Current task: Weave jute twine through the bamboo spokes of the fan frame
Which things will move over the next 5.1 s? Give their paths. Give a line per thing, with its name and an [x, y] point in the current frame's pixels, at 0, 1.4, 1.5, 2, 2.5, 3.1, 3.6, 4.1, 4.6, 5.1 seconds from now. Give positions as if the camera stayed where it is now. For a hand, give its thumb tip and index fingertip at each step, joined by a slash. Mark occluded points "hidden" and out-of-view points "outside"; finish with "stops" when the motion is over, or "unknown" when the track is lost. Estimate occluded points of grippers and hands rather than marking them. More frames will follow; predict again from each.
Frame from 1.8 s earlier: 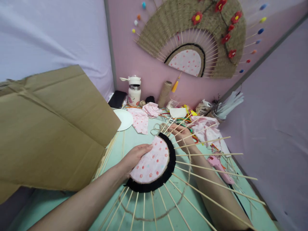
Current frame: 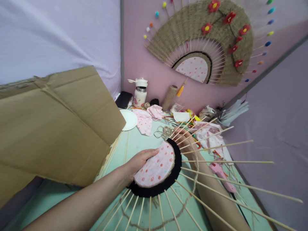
bamboo-spoke fan frame with pink dotted hub: [165, 173] [159, 161] [160, 161] [158, 163] [162, 166] [162, 168] [162, 168] [163, 168] [164, 172] [168, 177]
pink hot glue gun: [222, 175] hidden hidden [225, 170] [235, 157] [237, 154] [220, 165] [253, 161] [212, 143] [191, 143]
left hand: [159, 151]/[163, 155] [153, 141]/[151, 145] [153, 141]/[151, 145] [153, 143]/[152, 145] [157, 144]/[153, 149] [159, 146]/[154, 151] [159, 147]/[154, 152] [160, 147]/[154, 152] [161, 150]/[156, 155] [164, 154]/[159, 160]

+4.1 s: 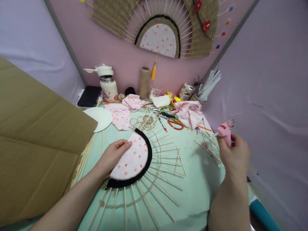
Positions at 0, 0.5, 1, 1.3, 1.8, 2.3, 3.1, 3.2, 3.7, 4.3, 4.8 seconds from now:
bamboo-spoke fan frame with pink dotted hub: [141, 163] [143, 167] [146, 171] stops
pink hot glue gun: [225, 132] [178, 128] [159, 133] [165, 131] [165, 133] stops
left hand: [135, 143]/[131, 148] [136, 145]/[134, 152] [140, 149]/[136, 156] stops
right hand: [220, 136]/[223, 135] [180, 134]/[176, 137] [163, 139]/[162, 142] [168, 138]/[166, 140] [169, 139]/[167, 144] stops

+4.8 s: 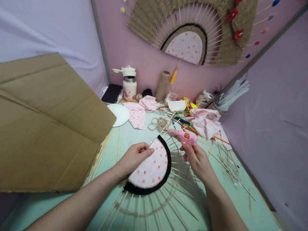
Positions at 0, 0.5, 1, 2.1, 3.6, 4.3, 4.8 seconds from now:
bamboo-spoke fan frame with pink dotted hub: [160, 172] [159, 163] [162, 172] [162, 176] [158, 165] [157, 172] [159, 171]
pink hot glue gun: [185, 138] [242, 146] [228, 162] [234, 174] stops
left hand: [155, 149]/[149, 156] [150, 141]/[147, 148] [153, 146]/[152, 152] [155, 149]/[154, 156] [151, 143]/[148, 148] [158, 127]/[155, 126] [162, 126]/[157, 127]
right hand: [185, 143]/[182, 150] [234, 150]/[227, 152] [225, 158]/[228, 151] [164, 124]/[159, 123] [163, 127]/[159, 124] [159, 131]/[155, 130] [161, 130]/[159, 132]

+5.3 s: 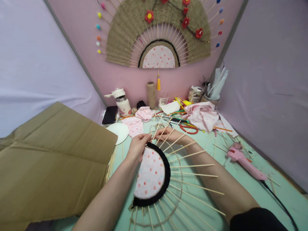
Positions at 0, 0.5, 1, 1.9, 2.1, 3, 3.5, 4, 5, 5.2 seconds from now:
bamboo-spoke fan frame with pink dotted hub: [161, 178] [161, 178] [162, 180] [167, 183] [167, 183] [164, 183] [158, 173] [137, 177] [149, 178] [150, 176]
length of jute twine: [156, 132] [155, 131] [156, 130] [164, 126] [164, 127] [170, 134] [165, 133] [164, 129] [204, 133] [195, 131]
left hand: [153, 133]/[152, 137] [150, 129]/[149, 131] [153, 137]/[150, 131] [158, 140]/[156, 134] [158, 140]/[157, 133] [153, 137]/[155, 133] [148, 150]/[143, 129] [122, 149]/[130, 130] [136, 151]/[144, 134] [136, 152]/[143, 137]
right hand: [155, 139]/[154, 140] [156, 140]/[153, 140] [158, 137]/[156, 137] [172, 115]/[171, 112] [174, 115]/[173, 112] [180, 136]/[178, 138] [178, 137]/[175, 138] [177, 138]/[177, 140] [158, 134]/[152, 128] [147, 139]/[141, 139]

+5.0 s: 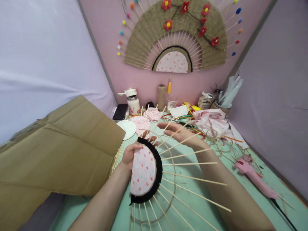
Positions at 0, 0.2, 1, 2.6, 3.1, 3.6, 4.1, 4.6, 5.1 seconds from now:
bamboo-spoke fan frame with pink dotted hub: [153, 173] [154, 171] [152, 169] [152, 167] [149, 170] [149, 170] [150, 171] [147, 166] [146, 165]
length of jute twine: [212, 138] [203, 135] [175, 132] [172, 136] [169, 144] [173, 139] [183, 120] [174, 134] [164, 148]
left hand: [143, 146]/[152, 132] [144, 148]/[150, 134] [143, 146]/[145, 130] [140, 144]/[141, 127] [134, 146]/[146, 128] [135, 144]/[145, 129] [136, 144]/[147, 130] [130, 143]/[137, 139] [130, 142]/[140, 134]
right hand: [165, 133]/[159, 127] [155, 136]/[148, 136] [172, 131]/[173, 134] [170, 137]/[170, 139] [168, 147]/[169, 150] [172, 140]/[174, 142] [183, 117]/[185, 119] [172, 136]/[176, 137] [164, 155]/[168, 159]

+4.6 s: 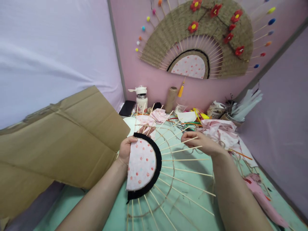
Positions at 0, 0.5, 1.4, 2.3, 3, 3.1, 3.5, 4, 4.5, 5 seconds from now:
bamboo-spoke fan frame with pink dotted hub: [153, 168] [152, 167] [160, 168] [157, 153] [158, 154] [158, 154] [158, 154] [155, 150] stops
length of jute twine: [183, 139] [172, 152] [168, 137] [183, 131] [200, 119] [201, 118] [202, 116] [187, 122] [179, 135] [194, 130]
left hand: [137, 141]/[145, 139] [138, 141]/[149, 134] [152, 140]/[157, 142] [149, 134]/[145, 133] [152, 137]/[148, 136] [152, 137]/[148, 136] [152, 136]/[148, 136] [147, 133]/[143, 133] stops
right hand: [182, 141]/[184, 143] [171, 160]/[174, 164] [170, 140]/[167, 137] [183, 132]/[180, 132] [202, 115]/[200, 121] [202, 115]/[201, 119] [203, 113]/[202, 118] [190, 123]/[186, 122] [182, 138]/[177, 137] [194, 132]/[193, 132]

